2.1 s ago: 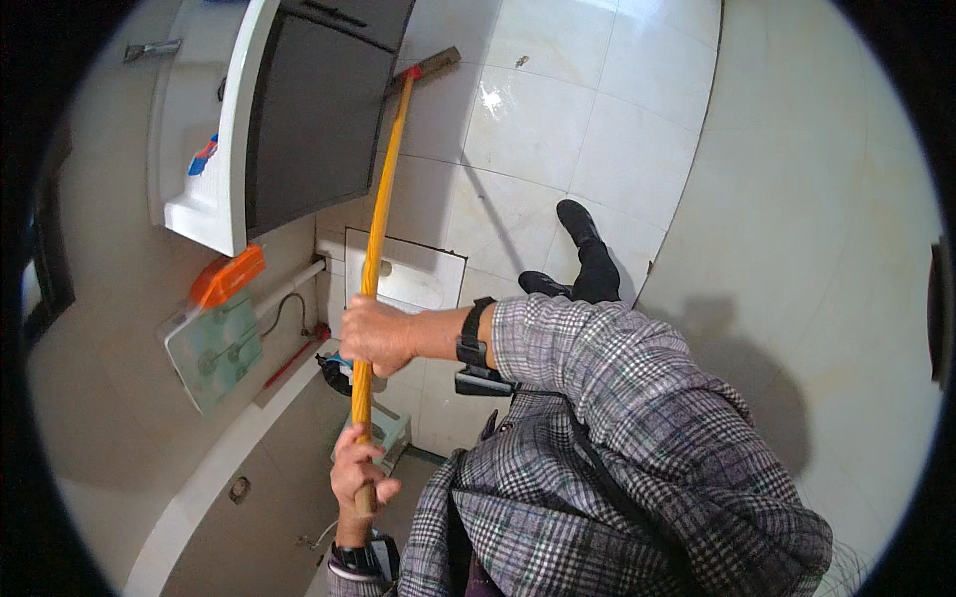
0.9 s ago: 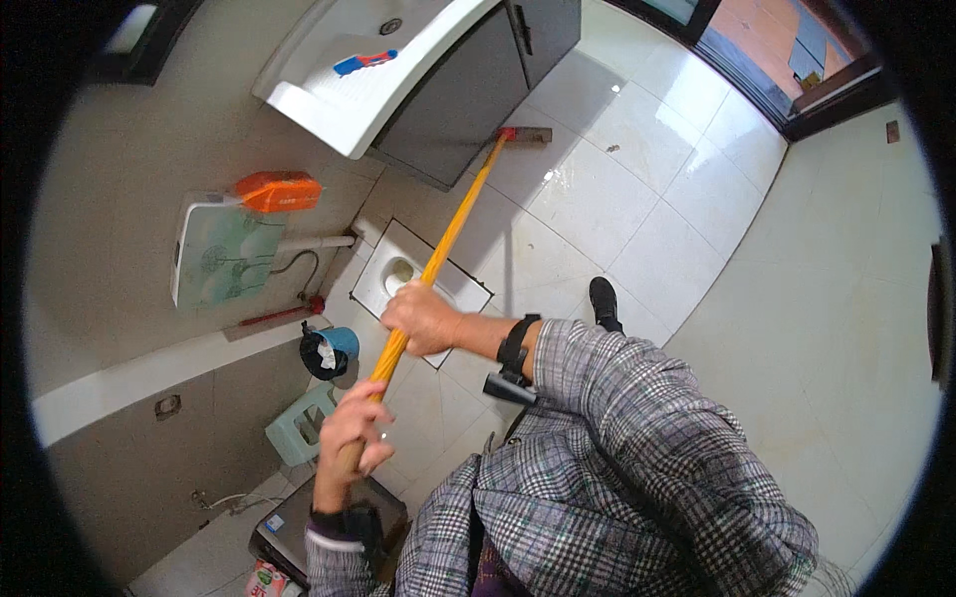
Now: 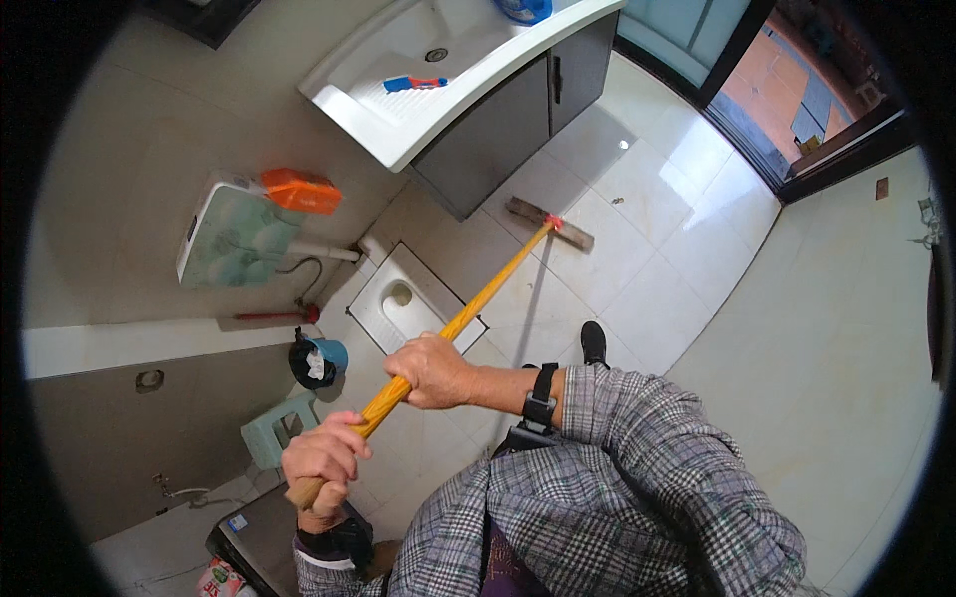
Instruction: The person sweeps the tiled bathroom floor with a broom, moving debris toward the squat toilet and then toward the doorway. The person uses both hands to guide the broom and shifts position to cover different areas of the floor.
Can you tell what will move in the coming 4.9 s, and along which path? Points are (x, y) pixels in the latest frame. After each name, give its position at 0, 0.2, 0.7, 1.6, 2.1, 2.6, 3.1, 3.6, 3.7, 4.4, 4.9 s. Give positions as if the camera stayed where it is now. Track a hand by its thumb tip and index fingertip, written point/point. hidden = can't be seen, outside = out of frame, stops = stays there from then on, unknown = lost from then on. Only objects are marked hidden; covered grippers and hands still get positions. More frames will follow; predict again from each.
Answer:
broom with yellow wooden handle: (474, 306) (477, 286) (486, 305) (535, 315) (566, 315) (596, 317) (623, 322) (637, 323) (655, 308) (734, 275) (739, 262)
left hand: (351, 469)/(345, 475) (360, 426)/(357, 440) (273, 454)/(303, 456) (362, 402)/(366, 425) (410, 378)/(405, 402) (433, 368)/(429, 390) (452, 353)/(436, 381) (452, 349)/(430, 368) (512, 341)/(487, 362) (688, 281)/(632, 300) (683, 266)/(646, 287)
right hand: (404, 382)/(409, 373) (406, 356)/(416, 346) (405, 358)/(418, 350) (456, 348)/(474, 342) (493, 340)/(503, 334) (507, 333)/(525, 332) (524, 331)/(536, 326) (526, 326)/(540, 322) (555, 315)/(567, 313) (631, 275)/(644, 277) (650, 258)/(664, 263)

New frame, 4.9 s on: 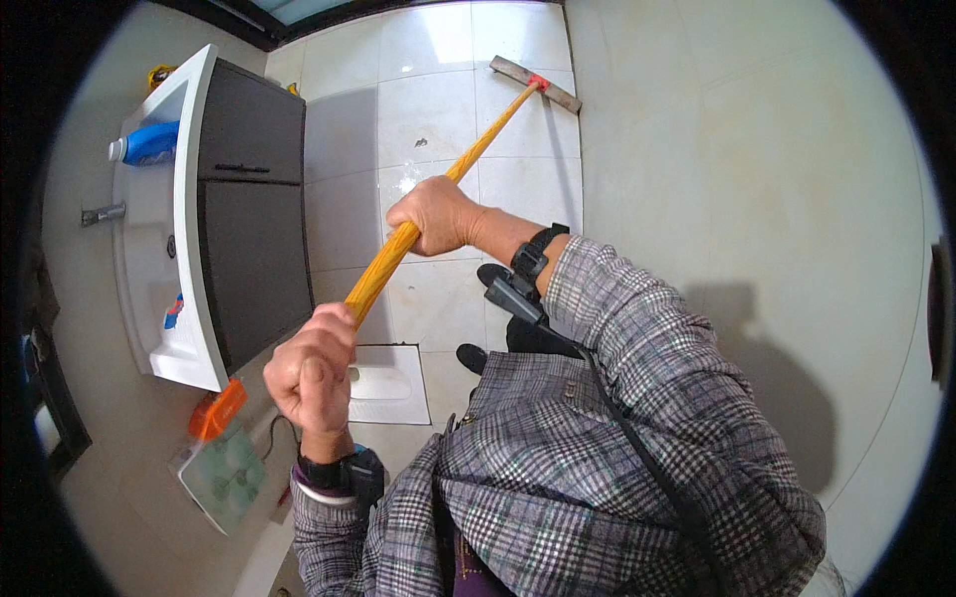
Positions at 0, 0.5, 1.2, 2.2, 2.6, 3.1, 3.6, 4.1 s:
broom with yellow wooden handle: (462, 166) (461, 256) (367, 135) (322, 248) (356, 211) (322, 281) (359, 258) (393, 165)
left hand: (318, 358)/(329, 388) (219, 558)/(249, 574) unknown
right hand: (399, 241)/(415, 232) (363, 372)/(390, 356) (266, 312)/(292, 287) (261, 445)/(256, 413) (311, 398)/(302, 375) (297, 457)/(285, 439) (334, 446)/(327, 420) (357, 339)/(361, 318)

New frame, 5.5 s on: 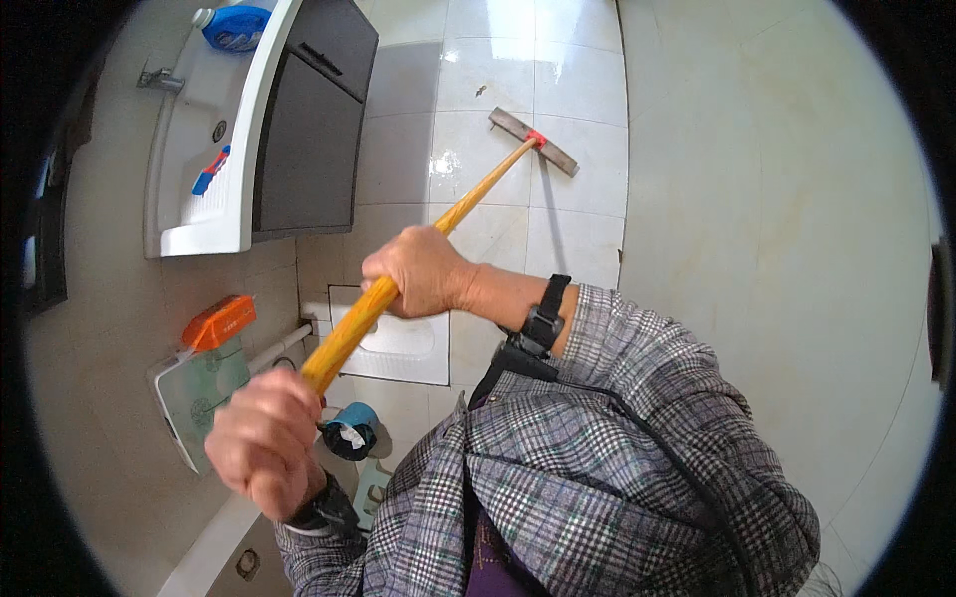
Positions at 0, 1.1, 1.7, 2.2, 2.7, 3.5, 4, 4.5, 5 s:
broom with yellow wooden handle: (456, 213) (437, 210) (421, 260) (417, 265) (414, 256) (423, 328) (474, 299) (536, 258) (545, 275)
left hand: (275, 457)/(288, 467) (303, 444)/(319, 460) (289, 518)/(307, 529) (301, 508)/(317, 519) (306, 502)/(323, 503) (274, 582)/(292, 571) (298, 520)/(306, 510) (342, 449)/(342, 452) (207, 370)/(236, 400)
right hand: (373, 298)/(391, 289) (385, 301)/(385, 291) (369, 358)/(368, 347) (370, 351)/(365, 344) (370, 337)/(362, 335) (360, 403)/(362, 394) (390, 356)/(398, 345) (425, 303)/(441, 292) (408, 298)/(430, 285)

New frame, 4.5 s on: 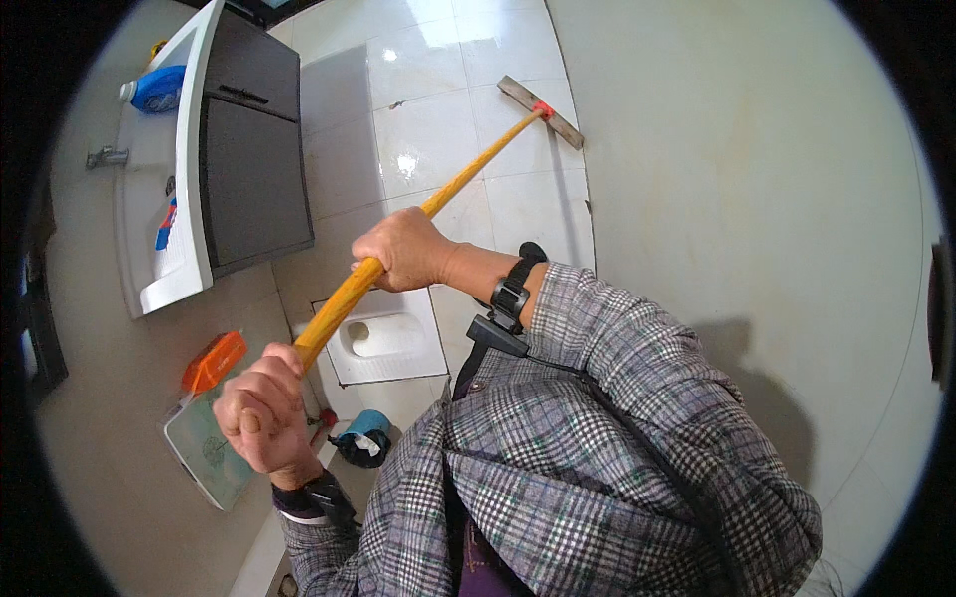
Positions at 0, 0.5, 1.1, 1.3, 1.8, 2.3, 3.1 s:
broom with yellow wooden handle: (444, 196) (455, 208) (458, 140) (454, 116) (487, 203) (483, 78) (401, 261)
left hand: (249, 424)/(267, 435) (121, 352)/(158, 387) (124, 283)/(154, 322) (107, 208)/(131, 253) (78, 199)/(95, 268) (75, 181)/(100, 249) (180, 484)/(209, 496)
right hand: (360, 279)/(373, 264) (333, 275)/(350, 256) (326, 189)/(356, 189) (331, 158)/(350, 148) (337, 229)/(357, 214) (332, 137)/(351, 123) (318, 350)/(328, 333)

